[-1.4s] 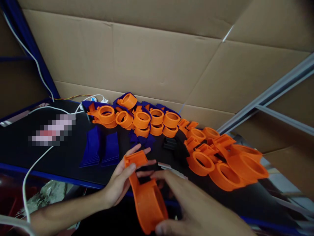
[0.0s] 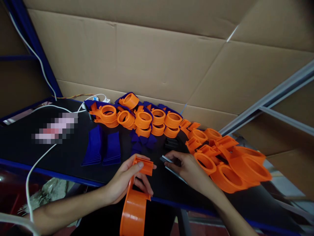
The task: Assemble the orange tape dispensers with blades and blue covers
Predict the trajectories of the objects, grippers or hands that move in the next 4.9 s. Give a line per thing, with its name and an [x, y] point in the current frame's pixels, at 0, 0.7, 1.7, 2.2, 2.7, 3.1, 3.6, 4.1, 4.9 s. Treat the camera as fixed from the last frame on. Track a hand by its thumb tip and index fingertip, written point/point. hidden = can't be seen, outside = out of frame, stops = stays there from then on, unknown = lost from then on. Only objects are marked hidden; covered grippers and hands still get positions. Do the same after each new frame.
orange tape dispenser body: [135, 199] [138, 199] [140, 203] [133, 203] [129, 201] [128, 200] [127, 199] [143, 192] [142, 197]
serrated metal blade: [166, 159] [164, 155] [148, 160] [146, 165] [146, 164] [144, 162] [142, 161] [138, 151] [140, 155]
small stack of metal blades: [167, 160] [166, 155] [149, 159] [156, 148] [163, 165] [162, 167] stops
black plastic insert: hidden hidden hidden hidden hidden hidden [168, 147] [152, 153] [139, 160]
left hand: [142, 162]/[148, 159] [143, 163]/[149, 160] [152, 174]/[156, 169] [145, 170]/[148, 163] [142, 164]/[145, 164] [140, 162]/[144, 162] [138, 159]/[142, 160] [141, 160]/[141, 152] [144, 164]/[142, 156]
right hand: [166, 162]/[165, 162] [163, 158]/[164, 156] [149, 163]/[148, 164] [153, 153]/[156, 155] [162, 155]/[164, 157] [166, 144]/[164, 138] [173, 149]/[168, 145] [162, 161]/[155, 151] [150, 167]/[145, 164]

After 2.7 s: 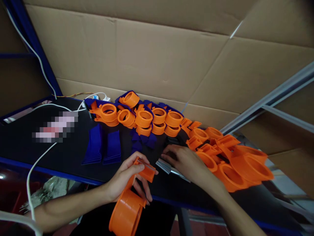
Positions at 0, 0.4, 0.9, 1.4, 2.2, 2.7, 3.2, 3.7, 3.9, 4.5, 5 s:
orange tape dispenser body: [130, 200] [129, 199] [128, 197] [144, 191] [143, 196] [132, 196] [133, 196] [136, 195] [138, 198] [135, 196] [133, 198]
serrated metal blade: [147, 163] [145, 161] [143, 160] [139, 150] [140, 154] [138, 152] [137, 151] [137, 152] stops
black plastic insert: hidden hidden [169, 146] [153, 152] [140, 159] [140, 158] [138, 156] [138, 157] [138, 160] [137, 157] [139, 159]
small blue side cap: hidden hidden hidden hidden hidden [153, 148] [154, 154] [151, 159] [150, 161] [145, 161] [147, 164]
left hand: [143, 163]/[146, 163] [141, 161]/[145, 161] [139, 158]/[143, 159] [142, 159]/[142, 151] [144, 163]/[143, 155] [140, 156]/[143, 155] [139, 155]/[142, 156] [141, 156]/[141, 155] [143, 159]/[142, 156] [141, 156]/[140, 155] [145, 164]/[142, 160]
right hand: [163, 154]/[165, 156] [167, 143]/[165, 137] [174, 148]/[169, 144] [163, 160]/[156, 150] [151, 166]/[146, 163] [155, 149]/[151, 144] [155, 158]/[151, 145] [150, 161]/[149, 155] [149, 162]/[147, 161] [145, 164]/[147, 151] [151, 170]/[148, 152]

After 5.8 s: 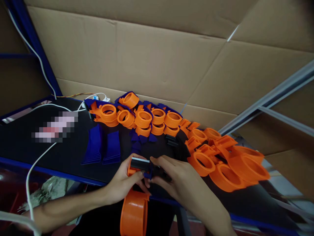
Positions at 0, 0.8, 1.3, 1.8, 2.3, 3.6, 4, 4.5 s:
orange tape dispenser body: [135, 201] [145, 203] [151, 191] [132, 198] [134, 196] [142, 187] [141, 195] [142, 198]
serrated metal blade: [140, 159] hidden hidden [142, 157] [136, 156] hidden hidden [132, 178]
black plastic insert: [140, 165] [148, 168] hidden hidden hidden hidden hidden hidden
small blue side cap: [149, 172] hidden hidden [132, 160] [127, 167] [130, 157] [134, 173] [130, 200]
curved blue cover: [112, 146] [112, 146] [112, 146] [112, 146] [118, 141] [153, 169] [153, 189] [153, 206]
left hand: [147, 171]/[145, 163] [143, 180]/[151, 156] [134, 151]/[155, 156] [126, 165]/[150, 168] [131, 175]/[147, 169] [139, 163]/[141, 158] [139, 183]/[140, 158] [139, 223]/[147, 177]
right hand: [154, 178]/[150, 164] [166, 212]/[164, 188] [160, 184]/[158, 187] [129, 141]/[133, 150] [129, 139]/[132, 145] [173, 196]/[162, 185] [159, 193]/[156, 170] [154, 186]/[155, 183]

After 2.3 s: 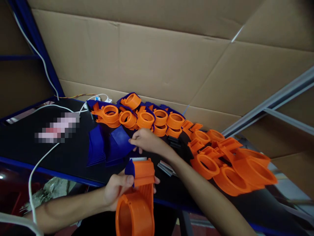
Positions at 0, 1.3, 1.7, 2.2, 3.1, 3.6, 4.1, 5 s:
orange tape dispenser body: [137, 200] [145, 190] [145, 198] [145, 202] [208, 124] [189, 130] stops
orange tape dispenser body: [201, 137] [201, 137] [201, 137] [201, 137] hidden hidden hidden [205, 115]
serrated metal blade: [139, 159] hidden hidden [135, 181] hidden hidden hidden hidden
small blue side cap: [130, 169] [133, 159] [137, 175] [133, 204] hidden hidden hidden hidden
curved blue cover: [121, 143] [157, 172] [157, 193] [157, 210] [206, 111] [198, 118] [191, 124] [191, 124]
left hand: [134, 178]/[150, 172] [142, 165]/[144, 160] [142, 185]/[143, 160] [143, 229]/[151, 180] [157, 186]/[164, 171] [161, 193]/[170, 198] [162, 193]/[168, 198] [158, 181]/[162, 182]
right hand: [132, 140]/[135, 146] [177, 200]/[165, 188] [163, 196]/[159, 173] [158, 189]/[158, 186] [207, 118]/[211, 115] [193, 114]/[194, 113] unknown

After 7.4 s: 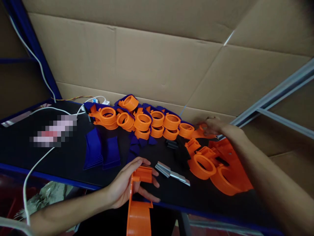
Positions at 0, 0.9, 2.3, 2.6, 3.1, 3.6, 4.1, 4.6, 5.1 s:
orange tape dispenser body: [139, 206] [137, 207] [137, 209] [137, 208] [136, 208] [143, 205] [132, 201] [132, 195] [136, 199]
orange tape dispenser body: [205, 131] [204, 122] [207, 128] [208, 134] [208, 137] stops
serrated metal blade: hidden hidden hidden hidden hidden hidden hidden [161, 163] [151, 160]
left hand: [140, 159]/[149, 163] [141, 161]/[150, 165] [143, 163]/[152, 168] [143, 163]/[151, 168] [144, 164]/[152, 168] [138, 167]/[147, 156] [138, 159]/[149, 158] [134, 153]/[143, 151] [139, 158]/[147, 154]
right hand: [197, 124]/[196, 121] [200, 121]/[195, 118] [206, 121]/[208, 116] [207, 113]/[208, 111] [189, 127]/[189, 125] [189, 127]/[191, 127] [171, 168]/[167, 168] [170, 162]/[168, 165] [158, 159]/[156, 163]

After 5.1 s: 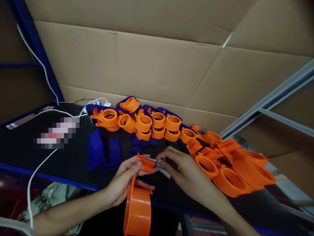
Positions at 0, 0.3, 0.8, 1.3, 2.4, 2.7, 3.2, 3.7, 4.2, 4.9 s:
orange tape dispenser body: [138, 200] [145, 203] [137, 202] [144, 199] [133, 203] [131, 202] [130, 203] [125, 202] [128, 202] [135, 203]
black plastic insert: hidden hidden hidden [160, 156] [140, 161] [139, 161] [139, 161] [135, 159] [136, 159] [140, 161]
serrated metal blade: [153, 161] [145, 160] [148, 160] [144, 156] [139, 156] [138, 156] [138, 156] [134, 155] [134, 155] [138, 157]
small blue side cap: hidden hidden hidden hidden hidden hidden hidden [150, 172] [156, 169] [153, 163]
left hand: [141, 159]/[148, 155] [145, 165]/[151, 162] [142, 159]/[151, 160] [142, 158]/[148, 157] [140, 161]/[144, 160] [138, 159]/[143, 160] [138, 159]/[143, 161] [132, 156]/[142, 162] [135, 156]/[143, 160] [139, 159]/[143, 158]
right hand: [160, 160]/[158, 164] [153, 159]/[149, 161] [175, 150]/[172, 147] [162, 157]/[159, 146] [166, 167]/[160, 159] [165, 170]/[159, 164] [162, 166]/[159, 166] [147, 174]/[145, 169] [156, 173]/[151, 161] [158, 165]/[150, 148]

